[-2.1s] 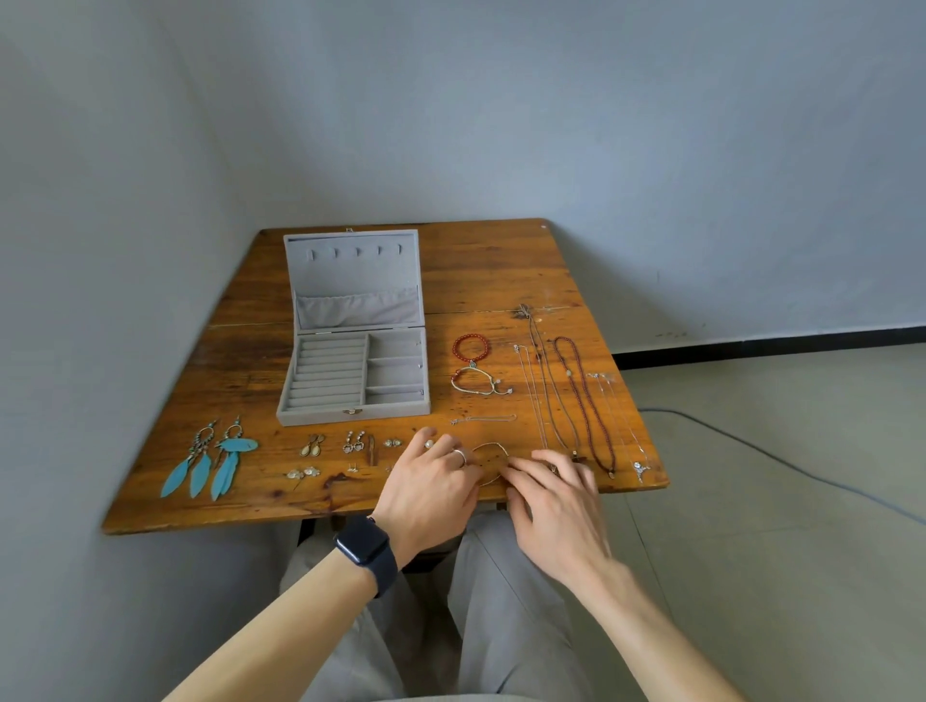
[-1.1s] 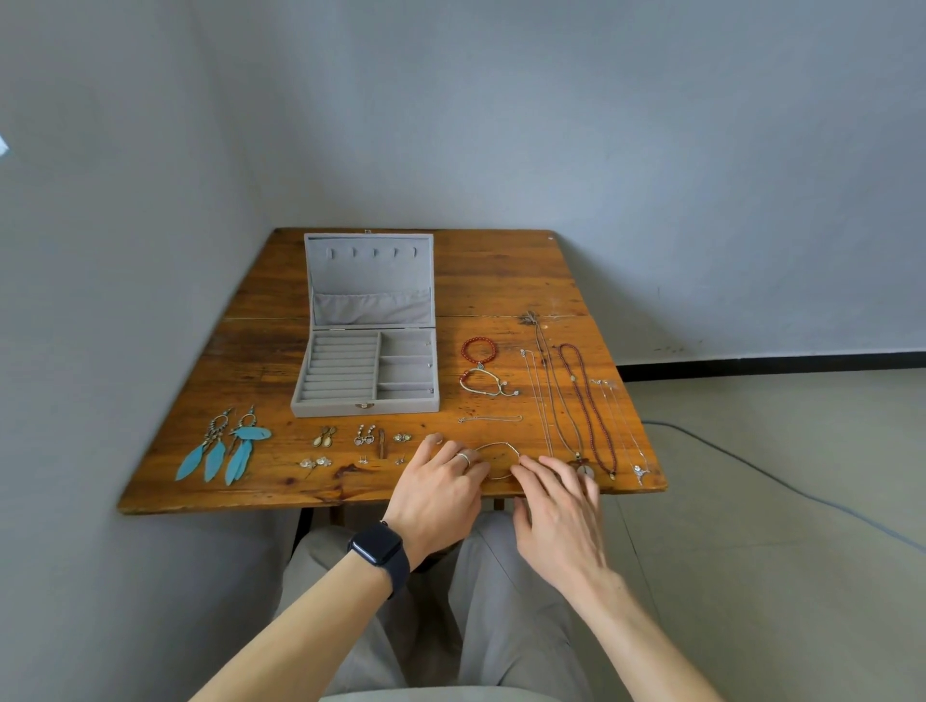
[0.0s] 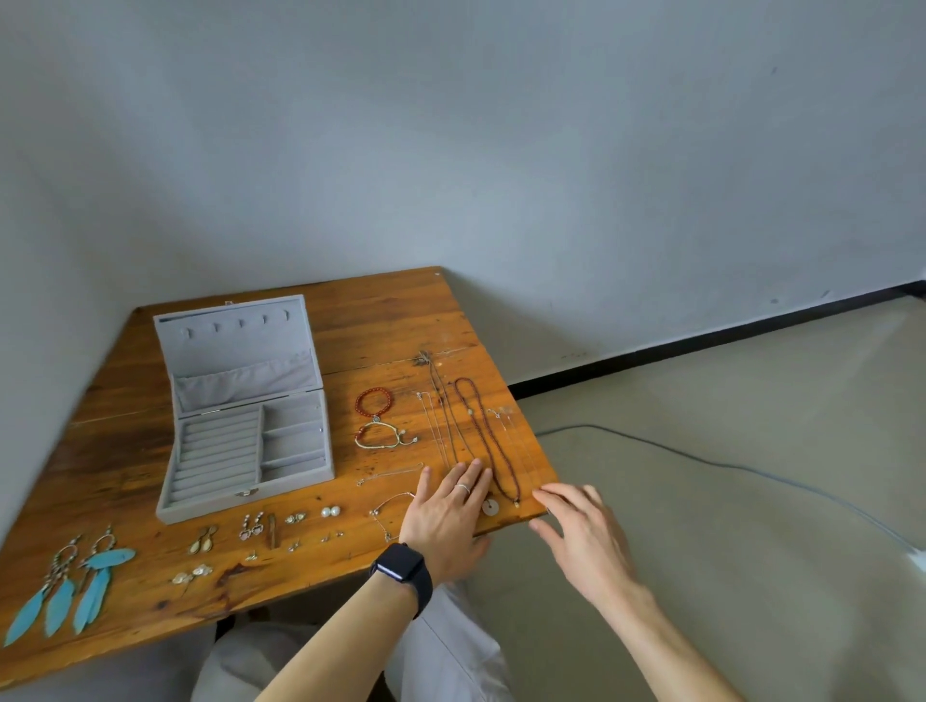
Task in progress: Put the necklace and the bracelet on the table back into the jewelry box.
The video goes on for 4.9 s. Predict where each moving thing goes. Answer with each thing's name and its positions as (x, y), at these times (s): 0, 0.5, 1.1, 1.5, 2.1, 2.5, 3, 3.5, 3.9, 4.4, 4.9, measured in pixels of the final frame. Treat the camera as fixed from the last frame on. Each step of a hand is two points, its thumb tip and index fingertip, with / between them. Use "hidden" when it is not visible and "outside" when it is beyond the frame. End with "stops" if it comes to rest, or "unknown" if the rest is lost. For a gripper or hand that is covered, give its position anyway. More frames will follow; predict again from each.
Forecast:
thin silver chain necklace: (518, 449) (526, 459) (556, 493) (417, 401) (306, 424) (296, 456) (303, 455) (309, 449) (295, 419) (300, 364) (250, 309)
left hand: (494, 527)/(489, 460) (519, 516)/(517, 466) (523, 380)/(522, 389) (414, 393)/(419, 391) (302, 419)/(313, 423) (291, 460)/(299, 494) (228, 438)/(239, 481) (230, 414)/(259, 408) (238, 359)/(255, 370) (227, 304)/(239, 311) (210, 254)/(215, 256)
right hand: (536, 528)/(541, 499) (564, 508)/(551, 498) (520, 361)/(507, 365) (408, 367)/(392, 372) (295, 404)/(281, 398) (325, 408)/(295, 407) (381, 437)/(363, 441) (360, 466)/(349, 450) (331, 458)/(316, 449) (326, 394)/(316, 388) (292, 334)/(290, 335)

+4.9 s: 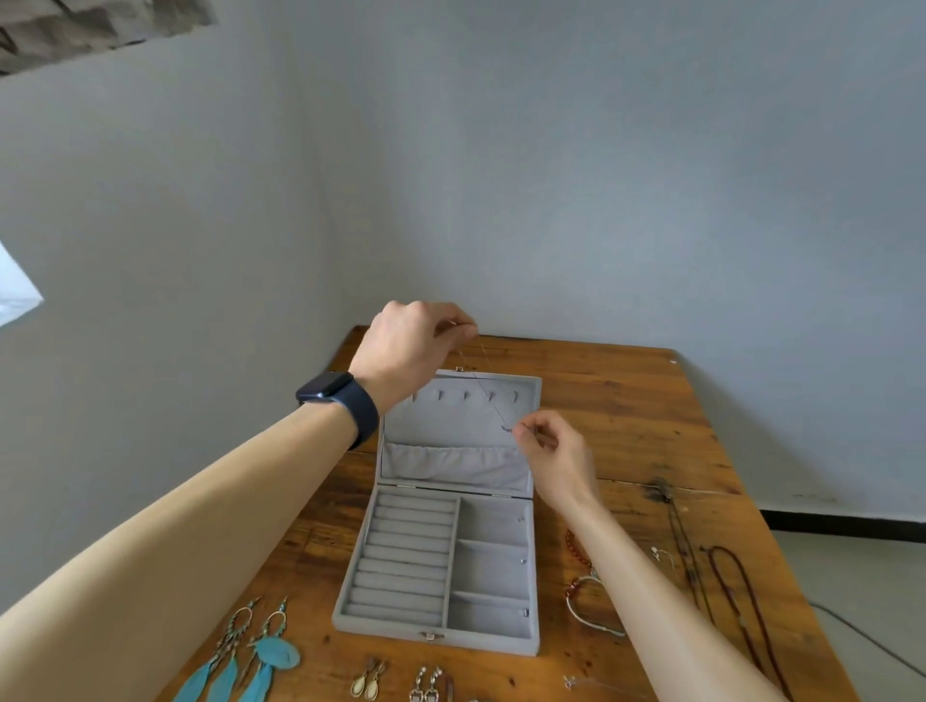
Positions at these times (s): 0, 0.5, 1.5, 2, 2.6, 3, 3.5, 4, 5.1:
thin silver chain necklace: (483, 388) (493, 410) (519, 410) (512, 413) stops
red-brown cord necklace: (745, 615) (745, 615) (745, 615) (745, 615) (745, 615) (745, 615) (745, 615) (745, 615) (795, 693)
left hand: (468, 323)/(469, 324) (500, 359)/(499, 356) (513, 401)/(502, 406) (501, 386)/(487, 399) (505, 420)/(485, 417) (506, 480)/(517, 434) outside outside outside
right hand: (518, 427)/(516, 428) (506, 444)/(510, 423) (528, 394)/(530, 393) (526, 400)/(533, 401) (525, 445)/(520, 431) (591, 544)/(582, 508) outside outside outside

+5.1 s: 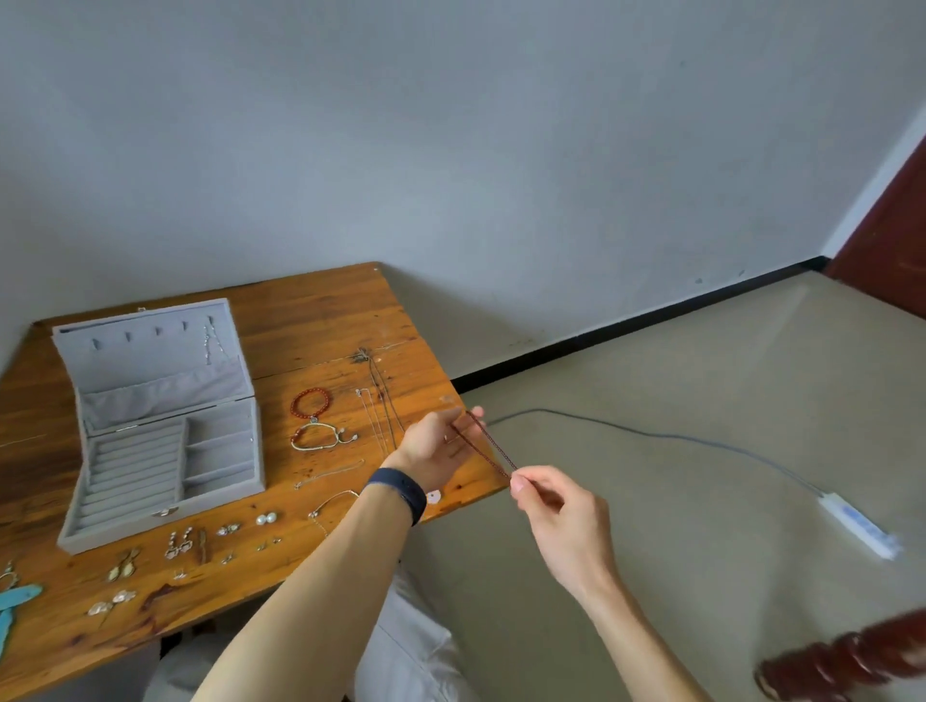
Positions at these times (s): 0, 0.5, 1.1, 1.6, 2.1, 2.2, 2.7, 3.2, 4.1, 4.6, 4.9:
red-brown cord necklace: (483, 444) (374, 437) (203, 416) (176, 366) (157, 319) (162, 323) (199, 339) (209, 353) (207, 359) stops
left hand: (462, 414)/(475, 412) (295, 388)/(296, 401) outside/(13, 365) outside (7, 222)/(24, 223) (34, 225)/(49, 228) (133, 258)/(142, 261) (159, 306)/(157, 304) (170, 314)/(152, 326) (178, 323)/(158, 331) (164, 312)/(157, 317)
right hand: (519, 485)/(513, 485) (452, 490)/(445, 478) (272, 493)/(275, 481) (223, 407)/(219, 408) (177, 348)/(178, 347) (175, 352)/(179, 348) (198, 330)/(188, 317) (187, 322)/(187, 320) (194, 319)/(203, 322) (198, 339)/(209, 337) (195, 317)/(206, 324)

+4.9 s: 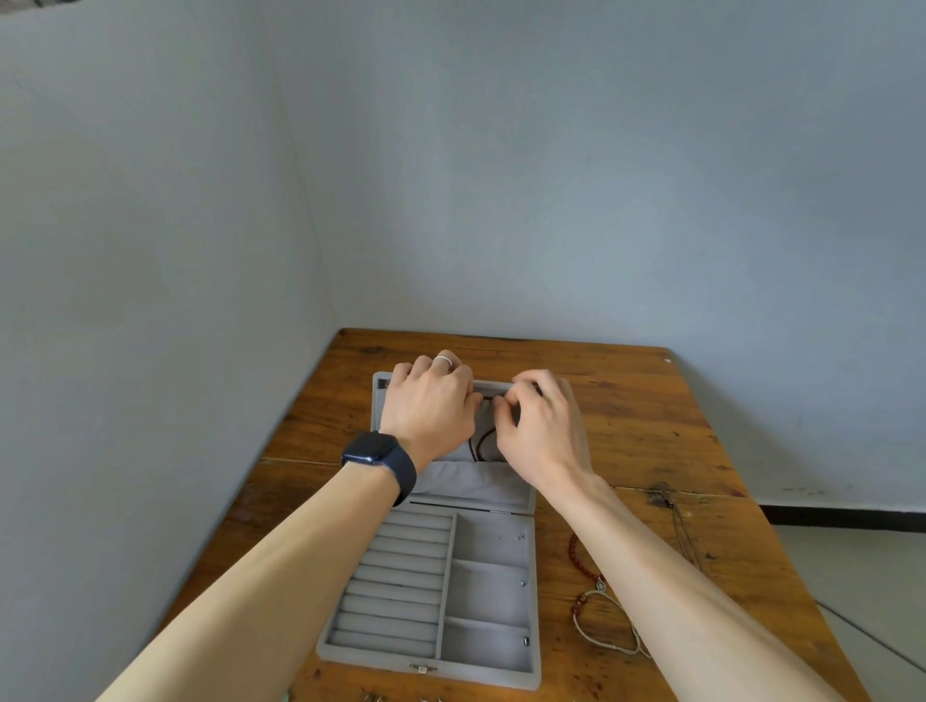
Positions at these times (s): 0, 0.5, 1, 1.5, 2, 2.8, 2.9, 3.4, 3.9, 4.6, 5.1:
dark cord necklace with round pendant: (684, 536) (684, 536) (684, 536) (684, 536) (684, 536) (674, 578) (677, 574) (685, 571) (652, 590) (466, 511) (439, 454)
left hand: (475, 386)/(463, 387) (484, 414)/(470, 416) (475, 417)/(471, 362) (470, 413)/(477, 355) (594, 636)/(601, 546) outside outside outside (732, 586)/(746, 596) (345, 501)/(361, 504) (292, 439)/(309, 446)
right hand: (503, 402)/(510, 411) (493, 433)/(502, 434) (510, 429)/(523, 376) (545, 448)/(554, 388) outside outside outside outside outside outside (555, 639)/(550, 626)

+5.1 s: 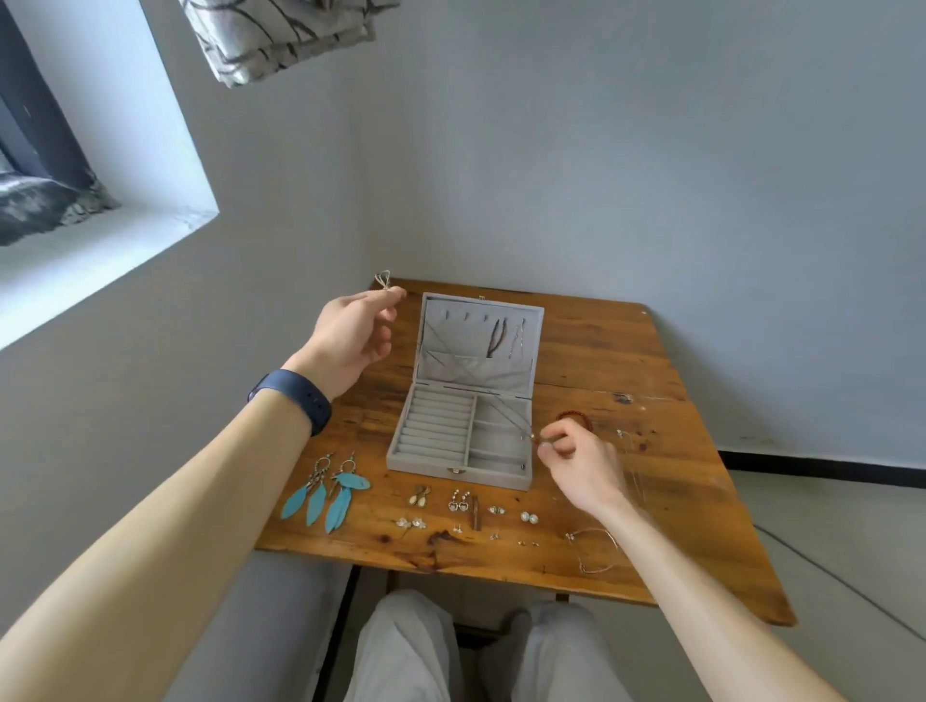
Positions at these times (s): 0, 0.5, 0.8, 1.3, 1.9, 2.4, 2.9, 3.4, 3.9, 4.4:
dark cord necklace with round pendant: (456, 375) (450, 276) (461, 284) (474, 307) (474, 316) (467, 308) (464, 329) (474, 329) stops
left hand: (399, 292)/(404, 302) (426, 187)/(424, 186) (471, 201)/(467, 194) (505, 236)/(505, 232) (461, 261)/(452, 259) (447, 243)/(441, 241) (467, 281)/(466, 280) (484, 289)/(486, 285) (476, 296)/(472, 292) (472, 307)/(463, 307)
right hand: (540, 443)/(538, 436) (479, 340)/(480, 340) (469, 347)/(469, 351) (482, 259)/(484, 250) (484, 332)/(485, 329) (481, 330)/(480, 329) (472, 351)/(471, 356) (480, 304)/(478, 299) (498, 303)/(493, 304) (494, 311)/(496, 314)

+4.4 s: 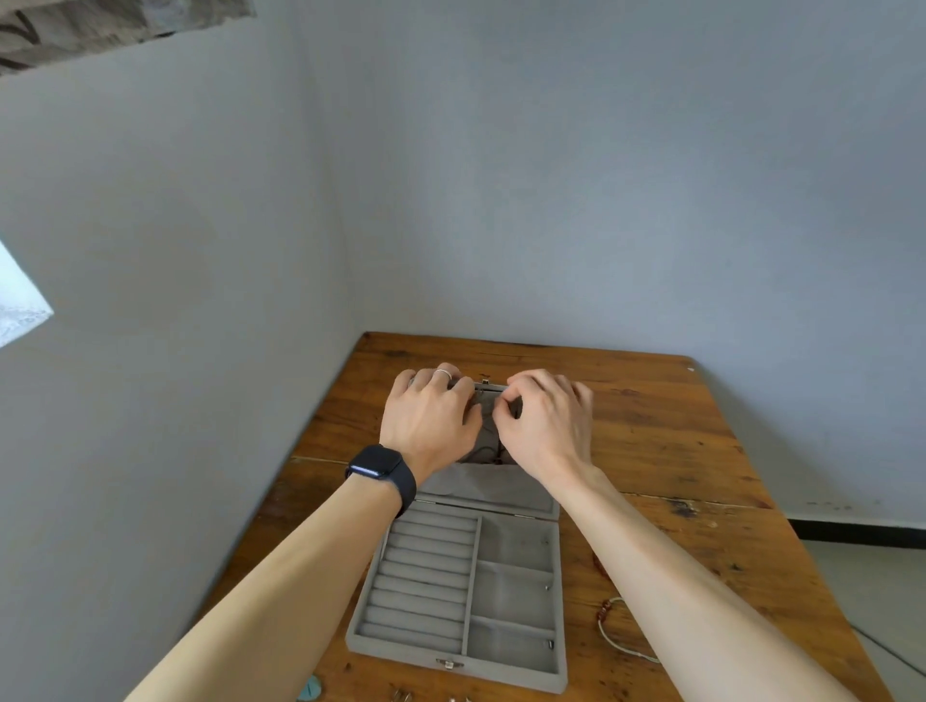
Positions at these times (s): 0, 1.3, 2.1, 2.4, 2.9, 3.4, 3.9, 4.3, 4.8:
left hand: (474, 401)/(461, 395) (472, 438)/(482, 429) (459, 438)/(483, 426) (456, 440)/(484, 426) (435, 438)/(471, 412) (450, 522)/(484, 477) outside outside outside
right hand: (505, 402)/(507, 405) (498, 459)/(495, 452) (497, 473)/(490, 455) (497, 476)/(494, 469) (510, 480)/(498, 456) (637, 590)/(627, 556) outside outside outside

